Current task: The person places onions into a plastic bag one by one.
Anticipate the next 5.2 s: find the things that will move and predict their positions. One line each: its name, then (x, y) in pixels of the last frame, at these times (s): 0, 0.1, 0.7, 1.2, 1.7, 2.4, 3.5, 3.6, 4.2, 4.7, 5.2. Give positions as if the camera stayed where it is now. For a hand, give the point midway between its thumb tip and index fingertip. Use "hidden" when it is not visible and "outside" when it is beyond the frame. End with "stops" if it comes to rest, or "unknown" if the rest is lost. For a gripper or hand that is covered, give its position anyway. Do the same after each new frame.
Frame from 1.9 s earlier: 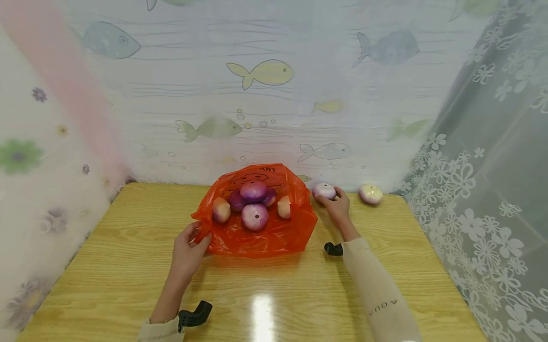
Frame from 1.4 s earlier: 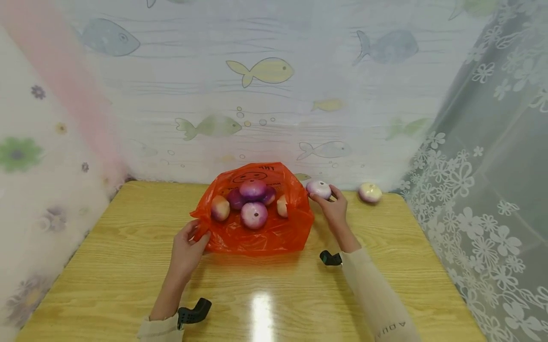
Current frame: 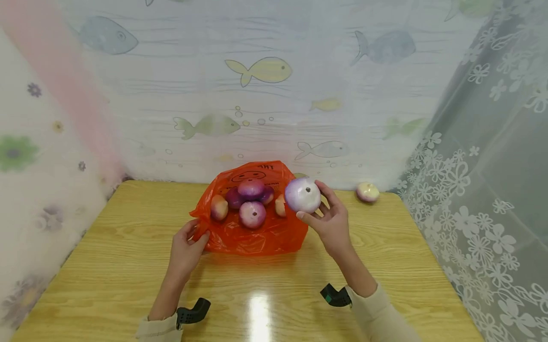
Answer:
purple and white onion: (302, 196) (295, 199) (257, 204) (240, 198) (236, 197) (233, 196) (232, 225) stops
right hand: (304, 198) (297, 201) (256, 203) (237, 197) (231, 196) (228, 194) (237, 186) (239, 184) (265, 170) (330, 162) (367, 183)

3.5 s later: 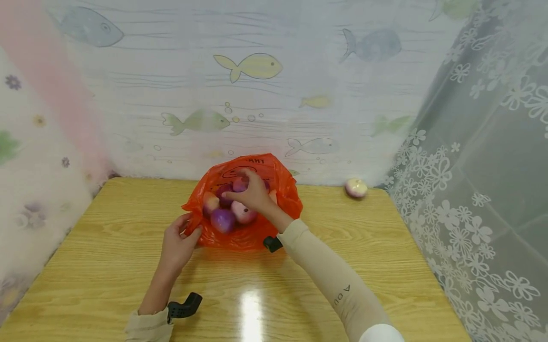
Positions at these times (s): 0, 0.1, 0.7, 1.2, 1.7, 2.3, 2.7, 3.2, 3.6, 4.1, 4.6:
right hand: (228, 182) (229, 180) (255, 166) (320, 159) (355, 179) (366, 187) (361, 187) (359, 188) (355, 189) (354, 188) (347, 187)

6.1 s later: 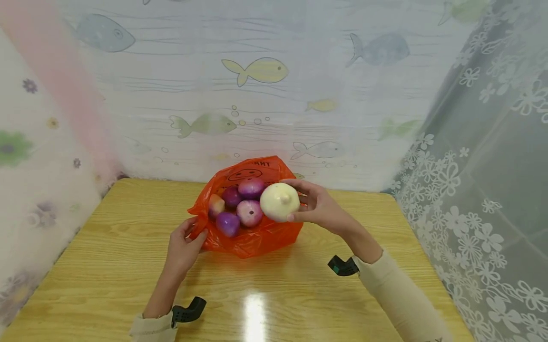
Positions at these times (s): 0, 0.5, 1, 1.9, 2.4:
pale yellow onion: (280, 202) (238, 191) (227, 189) (230, 192) (229, 200)
right hand: (280, 200) (239, 190) (226, 187) (230, 189) (234, 186)

